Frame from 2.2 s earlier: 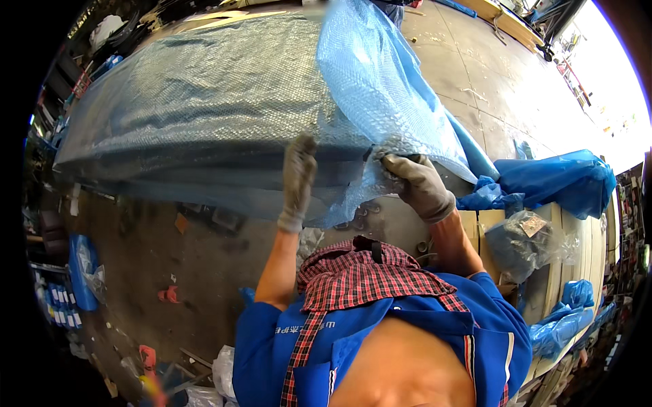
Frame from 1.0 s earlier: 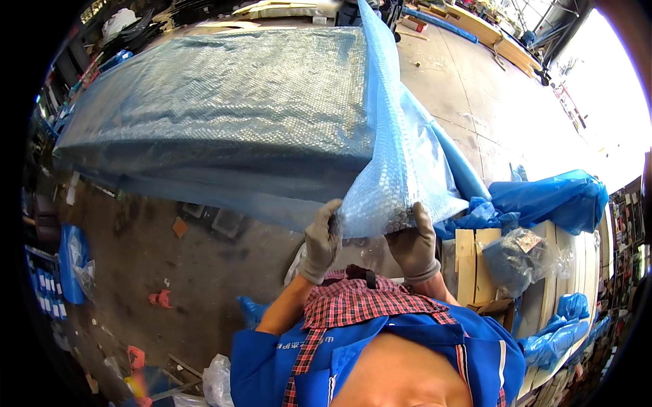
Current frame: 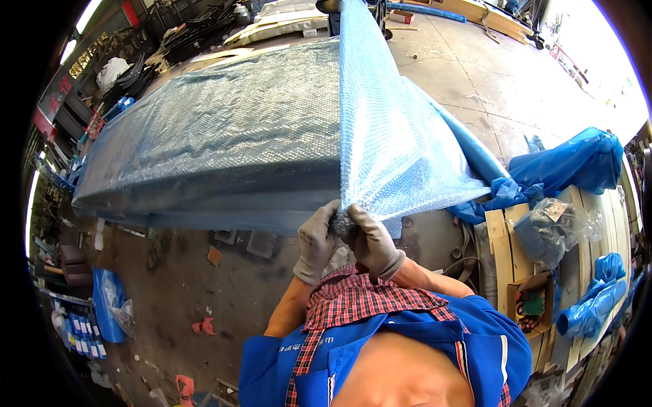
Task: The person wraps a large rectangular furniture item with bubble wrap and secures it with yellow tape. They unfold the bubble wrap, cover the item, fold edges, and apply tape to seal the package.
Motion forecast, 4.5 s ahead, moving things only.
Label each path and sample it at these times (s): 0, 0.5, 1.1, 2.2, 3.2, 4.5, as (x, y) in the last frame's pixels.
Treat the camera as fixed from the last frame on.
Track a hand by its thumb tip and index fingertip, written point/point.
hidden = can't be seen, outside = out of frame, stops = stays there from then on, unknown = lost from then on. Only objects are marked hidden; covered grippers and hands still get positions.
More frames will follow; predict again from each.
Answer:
blue bubble wrap sheet: (372, 142) (368, 150) (357, 152) (345, 150) (356, 131) (321, 147)
left hand: (338, 220)/(337, 201) (322, 219)/(325, 210) (329, 241)/(330, 234) (287, 200)/(289, 198) (309, 257)/(312, 235) (299, 252)/(296, 246)
right hand: (359, 208)/(344, 210) (405, 211)/(394, 210) (354, 233)/(349, 229) (389, 211)/(384, 213) (364, 149)/(371, 139) (353, 149)/(361, 136)

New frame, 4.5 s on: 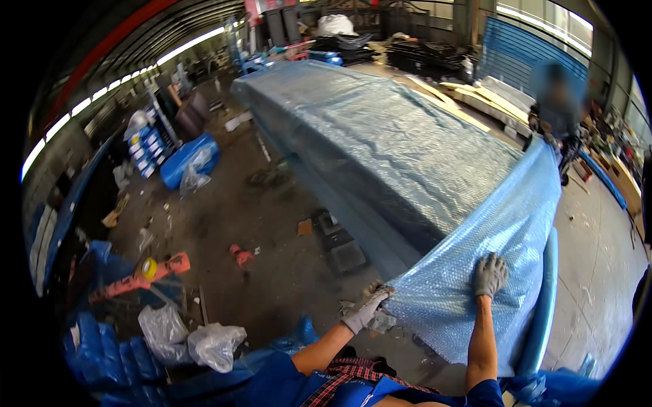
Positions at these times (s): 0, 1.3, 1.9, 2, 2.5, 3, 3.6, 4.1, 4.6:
blue bubble wrap sheet: (469, 239) (466, 243) (486, 242) (485, 244) (486, 242) (486, 240) (489, 245) (496, 241) (491, 253)
left hand: (385, 293)/(387, 288) (394, 291)/(393, 290) (393, 291)/(385, 290) (393, 291)/(384, 290) (394, 289)/(385, 290) (396, 286)/(387, 287) (423, 287)/(413, 287) (436, 278)/(425, 277) (432, 274)/(425, 274)
right hand: (485, 259)/(497, 255) (487, 256)/(497, 252) (484, 255)/(495, 251) (483, 256)/(494, 252) (484, 256)/(495, 251) (485, 255)/(497, 250) (508, 265)/(519, 258) (532, 287)/(530, 290) (497, 272)/(507, 253)

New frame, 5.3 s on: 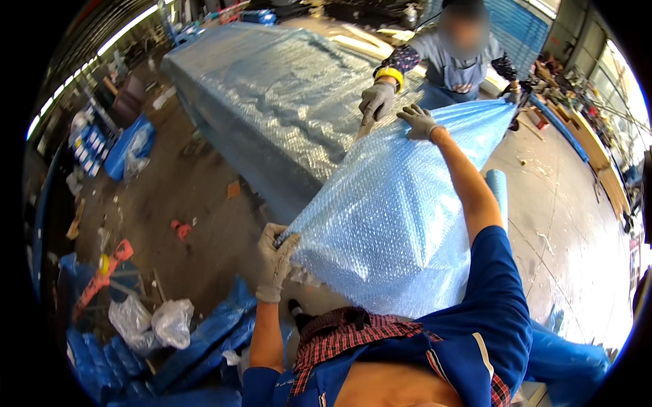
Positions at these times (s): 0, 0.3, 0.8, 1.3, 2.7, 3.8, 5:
blue bubble wrap sheet: (377, 193) (380, 202) (387, 201) (369, 191) (389, 186) (390, 177) (379, 170)
long flat metal knife: hidden hidden (354, 148) (356, 149) (434, 200) (335, 309) (324, 230)
left hand: (298, 235)/(292, 235) (304, 222)/(296, 215) (340, 240)/(339, 235) (342, 243)/(339, 235) (436, 189)/(448, 186) (449, 150)/(459, 155) (379, 155)/(385, 156)
right hand: (412, 134)/(400, 115) (417, 131)/(412, 126) (367, 127)/(349, 124) (363, 149)/(358, 141) (449, 196)/(452, 190) (299, 325)/(302, 328) (309, 233)/(308, 237)

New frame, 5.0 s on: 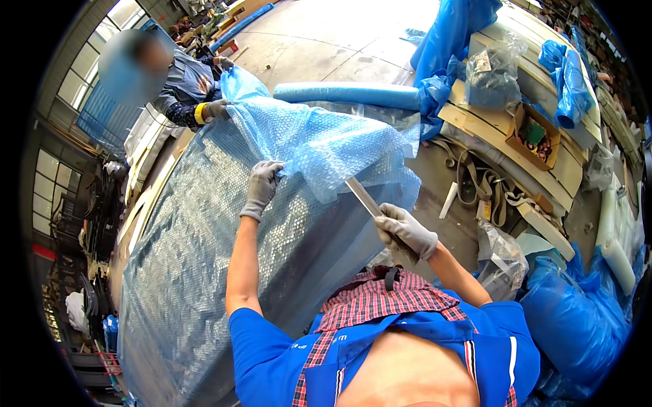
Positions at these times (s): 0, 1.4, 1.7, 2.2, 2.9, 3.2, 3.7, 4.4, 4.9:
blue bubble wrap sheet: (295, 173) (280, 194) (295, 190) (312, 168) (317, 143) (317, 132) (291, 160) (287, 175) (282, 177)
long flat metal knife: (372, 206) (452, 234) (447, 252) (454, 229) (440, 169) (456, 143) (433, 189) hidden hidden
left hand: (279, 172)/(281, 166) (317, 169)/(318, 162) (307, 209)/(311, 206) (315, 223)/(318, 213) (311, 221)/(296, 208) (298, 237)/(281, 225) (295, 253)/(281, 228) (309, 252)/(289, 222) (310, 224)/(296, 212)
right hand: (377, 218)/(379, 223) (447, 243)/(449, 256) (440, 256)/(444, 264) (448, 232)/(446, 236) (442, 174)/(440, 174) (462, 147)/(460, 149) (438, 180)/(443, 187) (411, 164)/(408, 166) (382, 139)/(372, 125)

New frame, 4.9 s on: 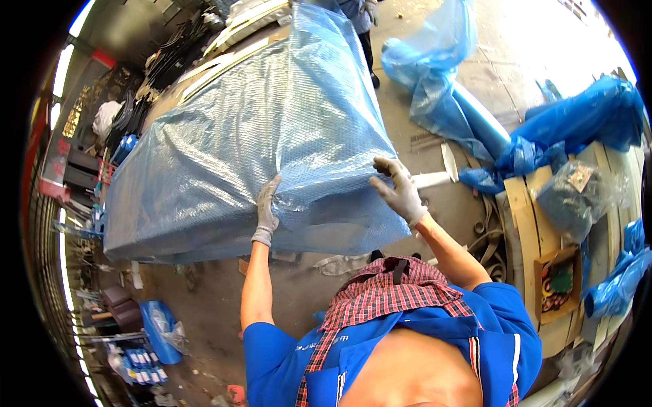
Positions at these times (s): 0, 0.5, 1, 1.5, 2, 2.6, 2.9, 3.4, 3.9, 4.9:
blue bubble wrap sheet: (285, 142) (269, 171) (352, 128) (298, 152) (262, 183) (278, 166) (285, 165) (293, 167) (272, 156) (295, 158)
left hand: (278, 196)/(276, 178) (328, 196)/(324, 167) (391, 175)/(377, 151) (378, 174)/(366, 159) (284, 241)/(292, 221) (316, 224)/(316, 220) (317, 219)/(312, 224) (343, 261)/(348, 258) (321, 204)/(322, 214) (313, 204)/(312, 206)
right hand: (375, 180)/(379, 159) (382, 158)/(379, 138) (504, 139)/(509, 123) (381, 188)/(370, 175) (297, 232)/(286, 224) (324, 227)/(313, 222) (354, 214)/(340, 208) (356, 216)/(341, 211) (360, 210)/(348, 201) (377, 220)/(372, 222)

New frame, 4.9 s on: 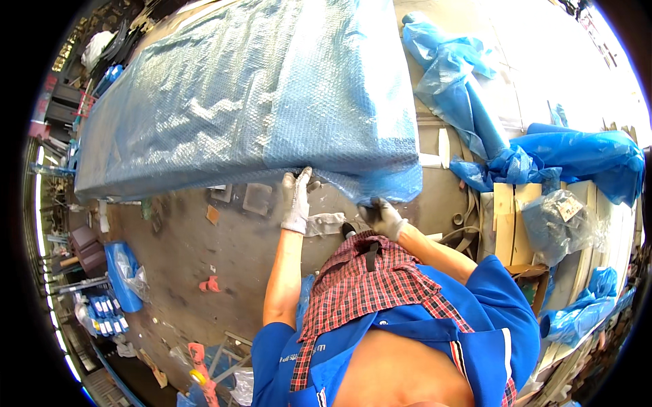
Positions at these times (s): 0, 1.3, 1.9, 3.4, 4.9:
blue bubble wrap sheet: (295, 112) (333, 88) (327, 88) (334, 86) (253, 133)
left hand: (308, 169)/(306, 170) (367, 173)/(371, 176) (374, 172)/(378, 172) (371, 165)/(376, 134) (383, 152)/(379, 139)
right hand: (371, 197)/(365, 197) (438, 184)/(432, 183) (392, 180)/(381, 180) (434, 238)/(434, 237) (370, 134)/(359, 124)

